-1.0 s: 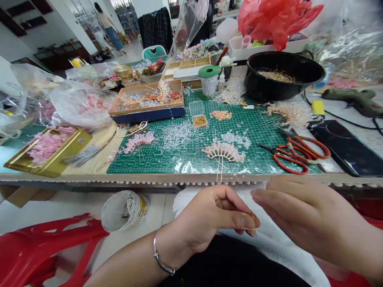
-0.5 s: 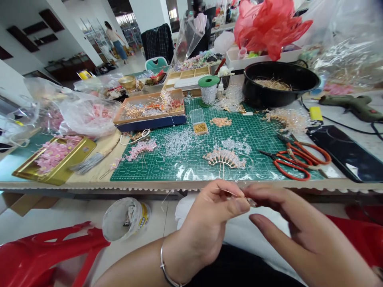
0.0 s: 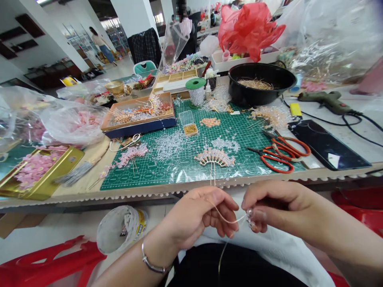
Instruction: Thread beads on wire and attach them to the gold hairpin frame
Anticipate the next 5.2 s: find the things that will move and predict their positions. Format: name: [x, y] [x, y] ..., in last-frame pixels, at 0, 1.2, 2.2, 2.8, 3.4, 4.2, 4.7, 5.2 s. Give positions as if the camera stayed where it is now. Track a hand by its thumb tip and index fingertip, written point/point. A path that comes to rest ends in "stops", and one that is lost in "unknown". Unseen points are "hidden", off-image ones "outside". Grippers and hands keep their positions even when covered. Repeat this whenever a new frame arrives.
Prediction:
beaded gold wire sprig with peach flowers: [249, 216] [260, 189] [250, 192] [250, 217] [255, 209] [233, 178] [235, 184] [236, 192]
left hand: [226, 189]/[235, 211] [267, 199]/[258, 207] [251, 200]/[247, 203] [247, 220]/[242, 224] [255, 213]/[246, 219] [230, 176]/[229, 182] [235, 189]/[233, 193] [235, 190]/[230, 201]
right hand: [246, 213]/[244, 215] [269, 181]/[266, 162] [245, 198]/[250, 205] [257, 201]/[259, 215] [263, 198]/[263, 206] [246, 198]/[240, 180] [235, 184]/[238, 197] [239, 194]/[238, 200]

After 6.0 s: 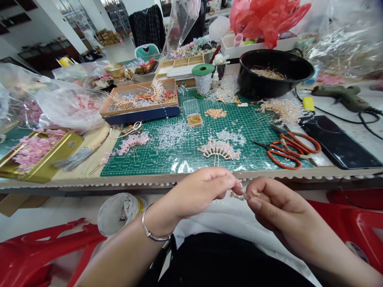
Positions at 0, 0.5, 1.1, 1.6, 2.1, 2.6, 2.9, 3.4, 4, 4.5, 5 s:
beaded gold wire sprig with peach flowers: [246, 195] [248, 187] [253, 204] [255, 226] [261, 194] [256, 196] [254, 196] [256, 201] [252, 212] [254, 194] [252, 206]
left hand: [236, 185]/[241, 196] [247, 196]/[235, 200] [247, 208]/[243, 207] [262, 215]/[251, 206] [265, 208]/[260, 202] [265, 195]/[254, 200] [261, 204]/[254, 198] [255, 201]/[250, 202] [248, 208]/[244, 212] [243, 196]/[237, 202] [248, 215]/[243, 218]
right hand: [247, 193]/[250, 202] [252, 192]/[254, 194] [246, 204]/[248, 210] [265, 223]/[264, 229] [258, 203]/[267, 222] [259, 204]/[257, 209] [258, 201]/[254, 201] [259, 195]/[250, 204] [250, 200]/[246, 211] [254, 196]/[252, 196] [251, 206]/[249, 209]

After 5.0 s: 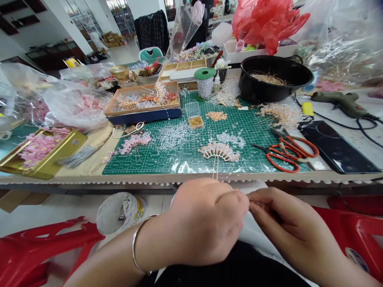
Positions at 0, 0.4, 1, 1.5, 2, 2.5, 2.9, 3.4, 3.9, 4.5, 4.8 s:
beaded gold wire sprig with peach flowers: [248, 206] [246, 217] [249, 223] [243, 201] [175, 193] [172, 187] [169, 182] [174, 183] [178, 182] [171, 179] [159, 139]
left hand: [244, 213]/[240, 216] [238, 193]/[240, 201] [242, 200]/[232, 205] [244, 202]/[247, 207] [177, 192]/[181, 201] [166, 184]/[174, 194] [163, 179]/[173, 189] [168, 182]/[174, 190] [174, 185]/[177, 188] [177, 183]/[168, 181] [167, 135]/[162, 141]
right hand: [248, 206]/[246, 209] [250, 216]/[250, 228] [254, 218]/[254, 228] [245, 199]/[243, 201] [216, 179]/[211, 174] [174, 144]/[174, 149] [169, 128]/[171, 133] [166, 92]/[170, 94] [166, 85]/[178, 90] [179, 100]/[183, 100] [184, 101]/[189, 103]

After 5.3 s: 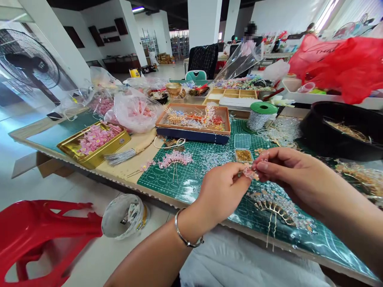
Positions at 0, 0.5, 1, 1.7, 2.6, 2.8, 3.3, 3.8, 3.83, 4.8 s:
beaded gold wire sprig with peach flowers: [249, 172] [288, 244] outside outside outside outside outside outside outside [272, 249]
left hand: [251, 174]/[253, 184] [289, 243]/[288, 264] outside unknown
right hand: [255, 164]/[255, 165] [335, 224]/[304, 202] outside outside outside outside outside outside outside outside

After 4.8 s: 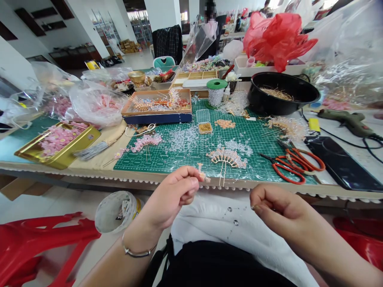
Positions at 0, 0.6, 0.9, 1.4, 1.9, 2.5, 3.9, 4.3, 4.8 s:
beaded gold wire sprig with peach flowers: [202, 174] [235, 199] [233, 199] [235, 200] [234, 199] [231, 196] [236, 199] stops
thin strand of clear beads: [233, 217] [222, 226] [266, 224] [265, 221] hidden hidden [227, 235] [231, 239] [233, 224]
left hand: [201, 181]/[201, 181] [253, 219]/[231, 213] [252, 220]/[230, 212] [253, 216]/[228, 214] [250, 213]/[226, 211] [247, 213]/[226, 208] [251, 216]/[235, 214] [248, 214]/[233, 214] [239, 206]/[240, 219]
right hand: [252, 208]/[261, 217] [244, 207]/[245, 219] [249, 197]/[241, 217] [254, 200]/[248, 223] [249, 207]/[245, 217] [241, 208]/[241, 213] [244, 214]/[248, 223] [245, 214]/[251, 223] [256, 208]/[260, 221]

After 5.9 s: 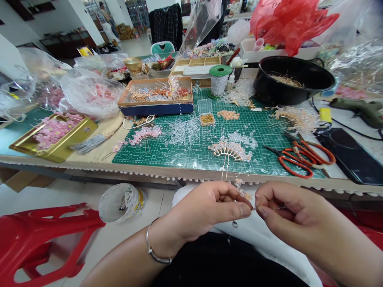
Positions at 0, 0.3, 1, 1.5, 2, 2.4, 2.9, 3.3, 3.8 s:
beaded gold wire sprig with peach flowers: [244, 194] [247, 194] [227, 175] [255, 214] [257, 221] [253, 205] [254, 210] [251, 207] [254, 213]
thin strand of clear beads: [235, 225] [239, 235] [253, 221] [238, 241] [249, 250] [244, 241] [238, 232] [234, 225] [237, 236]
left hand: [267, 218]/[249, 210] [268, 219]/[247, 211] [223, 179]/[234, 192] [250, 215]/[258, 217] [260, 218]/[261, 236] [255, 213]/[250, 228] [260, 216]/[241, 228] [261, 208]/[235, 221] [247, 205]/[248, 212]

